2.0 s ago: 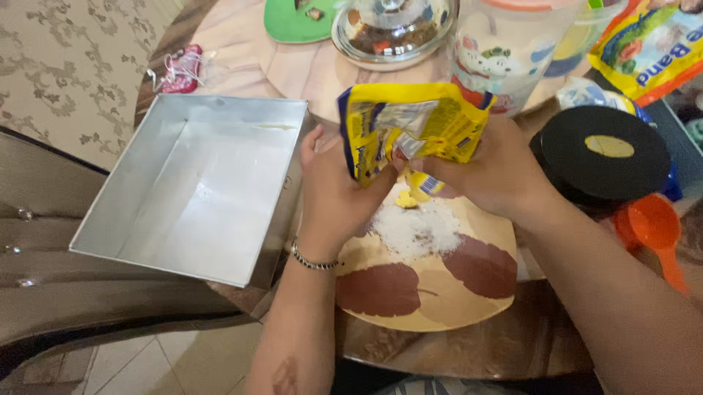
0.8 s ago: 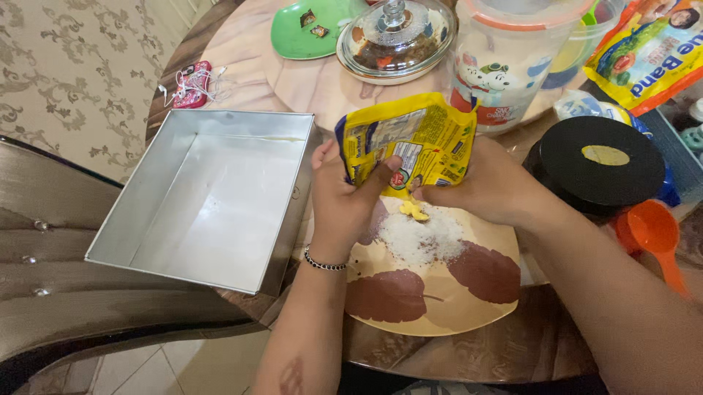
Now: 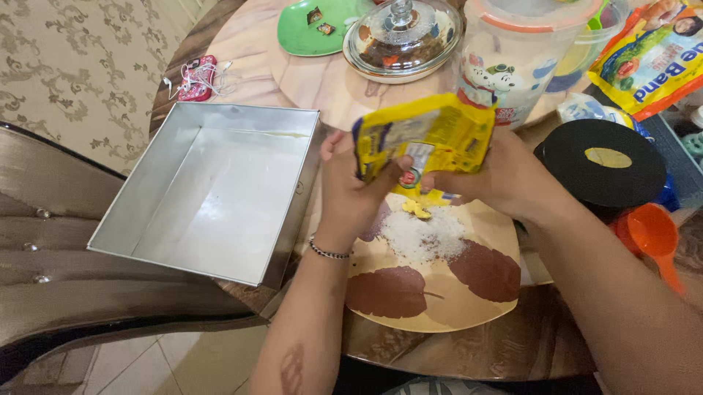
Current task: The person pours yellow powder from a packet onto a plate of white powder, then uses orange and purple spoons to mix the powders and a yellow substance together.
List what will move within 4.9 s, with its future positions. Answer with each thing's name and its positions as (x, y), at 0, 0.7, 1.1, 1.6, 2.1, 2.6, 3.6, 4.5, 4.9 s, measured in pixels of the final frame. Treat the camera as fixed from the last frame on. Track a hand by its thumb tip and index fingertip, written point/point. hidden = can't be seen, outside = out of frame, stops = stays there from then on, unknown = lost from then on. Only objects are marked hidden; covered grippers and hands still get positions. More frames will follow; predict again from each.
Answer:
yellow margarine packet with blue edges: (423, 143) (434, 156) (440, 170) (441, 159) (422, 144) (424, 153) (432, 152) (419, 150) (415, 153)
orange measuring scoop: (652, 236) (652, 236) (652, 236) (652, 236) (652, 236) (652, 236) (652, 236) outside (424, 235)
left hand: (411, 159)/(398, 143) (421, 165)/(410, 175) (409, 176)/(414, 171) (407, 169)/(408, 170) (396, 159)/(387, 165) (404, 167)/(381, 136) (412, 180)/(405, 174) (404, 177)/(392, 155) (399, 172)/(395, 149)
right hand: (422, 185)/(424, 157) (406, 193)/(409, 144) (415, 195)/(422, 179) (429, 196)/(430, 154) (430, 189)/(424, 163) (437, 183)/(431, 152) (425, 174)/(431, 150) (632, 244)/(624, 233) (461, 246)/(457, 237)

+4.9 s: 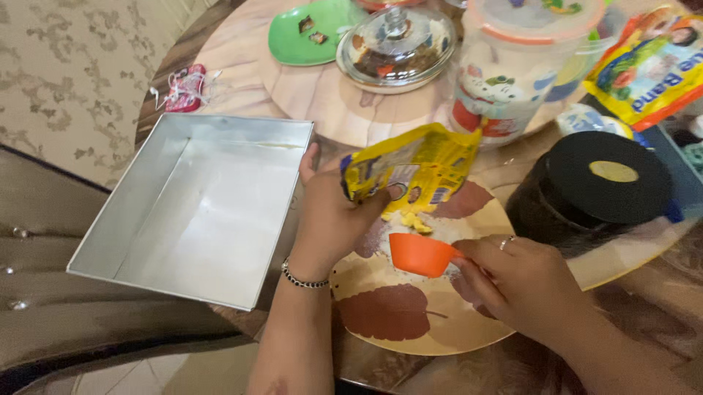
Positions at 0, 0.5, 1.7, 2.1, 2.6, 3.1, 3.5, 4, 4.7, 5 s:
yellow margarine packet with blue edges: (413, 170) (419, 170) (418, 169) (418, 169) (418, 169) (410, 162) (410, 158) (395, 149) (404, 150) (406, 149)
orange measuring scoop: (424, 255) (438, 247) (453, 229) (454, 228) (453, 226) (462, 200) (473, 190) (463, 192) (449, 202) (443, 209)
left hand: (397, 190)/(392, 166) (392, 193)/(388, 171) (395, 194)/(392, 174) (396, 194)/(391, 176) (396, 194)/(390, 173) (391, 190)/(382, 183) (394, 189)/(383, 187) (388, 177)/(377, 165) (391, 178)/(383, 161) (395, 180)/(390, 163)
right hand: (463, 265)/(457, 255) (468, 280)/(471, 250) (496, 268)/(484, 233) (498, 267)/(486, 229) (499, 267)/(485, 231) (494, 245)/(488, 220) (507, 238)/(495, 214) (498, 237)/(482, 221) (487, 246)/(473, 231) (483, 254)/(467, 235)

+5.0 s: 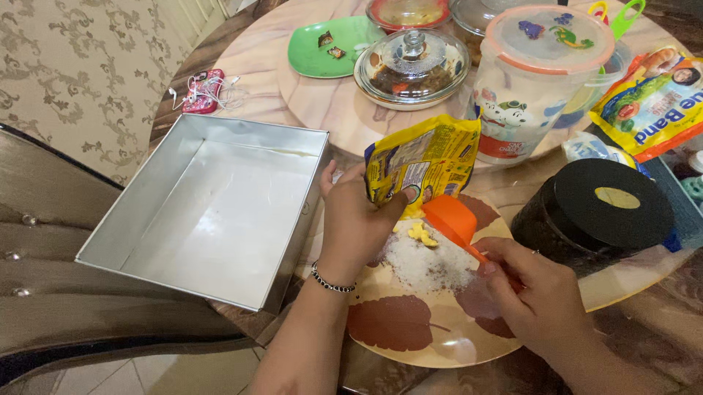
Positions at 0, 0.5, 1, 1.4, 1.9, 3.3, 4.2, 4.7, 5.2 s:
yellow margarine packet with blue edges: (423, 162) (412, 154) (415, 151) (411, 152) (404, 154) outside (662, 99) (652, 120) (652, 120)
yellow Blue Band packet with orange edges: (652, 103) (652, 103) (652, 103) (652, 103) (652, 103) (652, 103) (652, 103) outside (501, 151)
orange measuring scoop: (453, 223) (471, 226) (492, 234) (462, 222) (451, 253) outside outside outside outside
left hand: (411, 191)/(406, 175) (402, 186)/(400, 178) (400, 186)/(396, 173) (402, 185)/(395, 174) (405, 190)/(394, 167) (432, 192)/(427, 145) (428, 197)/(426, 156) (432, 192)/(435, 170) (444, 217)/(434, 195)
right hand: (490, 269)/(476, 250) (517, 280)/(499, 254) (535, 294)/(521, 267) (497, 260)/(483, 248) (496, 301)/(480, 276) outside outside outside (600, 101)/(607, 96)

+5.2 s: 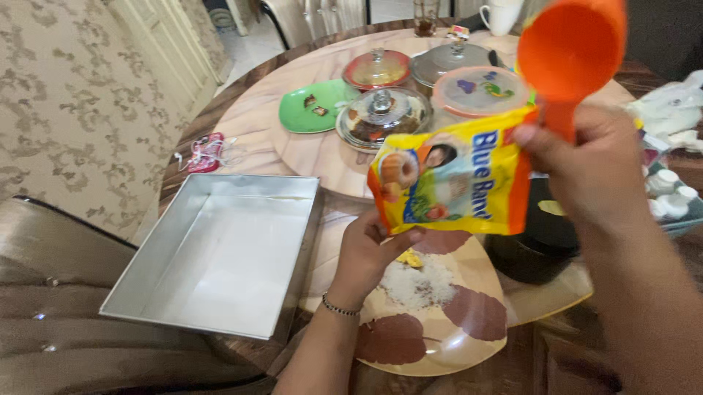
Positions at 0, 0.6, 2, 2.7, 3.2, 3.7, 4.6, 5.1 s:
yellow Blue Band packet with orange edges: (453, 178) (437, 226) (438, 239) (440, 246) (438, 234) (434, 244) (432, 230) (431, 224)
orange measuring scoop: (569, 57) (497, 131) (445, 174) (454, 188) (478, 181) (461, 196) (465, 181) (473, 170)
left hand: (421, 234)/(413, 218) (377, 214)/(383, 201) (405, 216)/(398, 188) (428, 230)/(423, 220) (429, 239)/(425, 231) (414, 229)/(410, 241) (438, 247)/(430, 234) (426, 246)/(416, 233)
right hand: (517, 136)/(522, 132) (506, 154)/(456, 173) (437, 223)/(433, 217) (439, 222)/(438, 218) (453, 213)/(451, 201) (455, 208)/(455, 200) (448, 207)/(446, 195) (449, 206)/(448, 192)

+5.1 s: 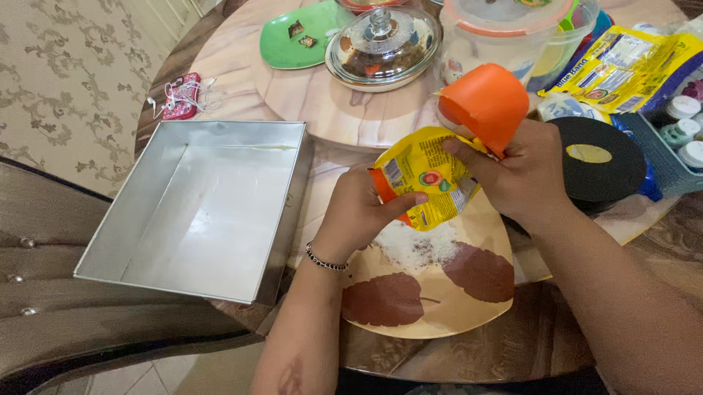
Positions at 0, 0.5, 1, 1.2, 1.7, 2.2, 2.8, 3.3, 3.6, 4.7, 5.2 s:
yellow Blue Band packet with orange edges: (428, 178) (419, 166) (425, 122) (430, 127) (423, 140) (419, 139) (415, 131) (414, 135) (405, 149) (402, 142) (400, 166)
orange measuring scoop: (485, 106) (499, 74) (484, 76) (479, 76) (467, 78) hidden hidden (468, 83) (448, 99) (503, 90) (468, 135)
left hand: (423, 203)/(412, 187) (403, 192)/(402, 173) (401, 171)/(396, 155) (408, 174)/(404, 157) (413, 194)/(406, 169) (406, 189)/(403, 168) (410, 194)/(401, 168) (397, 164)/(388, 150) (391, 153)/(382, 152) (369, 158)/(370, 157) (376, 162)/(377, 181)
right hand: (452, 154)/(452, 136) (446, 162)/(470, 134) (422, 175)/(423, 144) (425, 176)/(425, 145) (424, 168)/(429, 155) (399, 192)/(406, 166) (398, 193)/(402, 163) (432, 147)/(436, 130) (416, 164)/(416, 139) (453, 137)/(464, 136) (439, 164)/(437, 145)

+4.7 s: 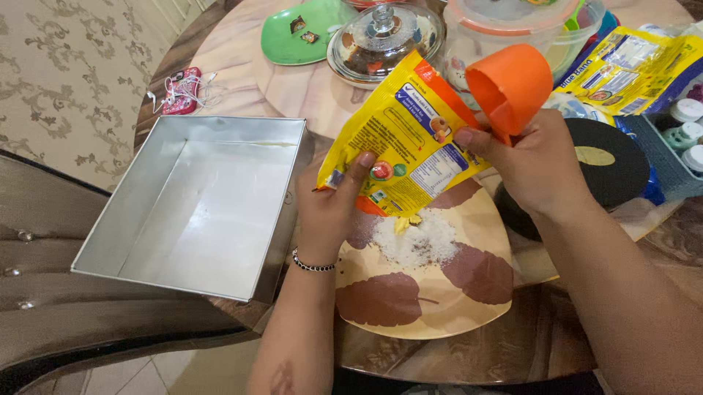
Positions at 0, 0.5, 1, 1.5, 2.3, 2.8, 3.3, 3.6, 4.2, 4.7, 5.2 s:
yellow Blue Band packet with orange edges: (404, 140) (402, 165) (420, 162) (432, 182) (381, 130) (395, 126) (408, 134) (404, 137) (404, 148) (406, 148) (376, 127)
orange measuring scoop: (509, 90) (472, 134) (513, 114) (511, 113) (525, 82) (534, 81) (542, 95) (539, 110) (527, 108) (517, 112) (490, 96)
left hand: (370, 157)/(372, 156) (378, 161)/(378, 180) (398, 163)/(394, 175) (425, 184)/(410, 166) (357, 140)/(350, 131) (393, 146)/(374, 136) (406, 162)/(389, 151) (415, 162)/(396, 151) (415, 169)/(398, 160) (413, 170)/(400, 159) (372, 143)/(360, 132)
right hand: (457, 136)/(467, 135) (441, 164)/(440, 144) (444, 148)/(450, 120) (449, 152)/(454, 127) (450, 128)/(447, 102) (438, 134)/(438, 119) (441, 135)/(443, 134) (449, 130)/(452, 144) (430, 151)/(423, 132) (434, 147)/(435, 122) (425, 139)/(424, 145)

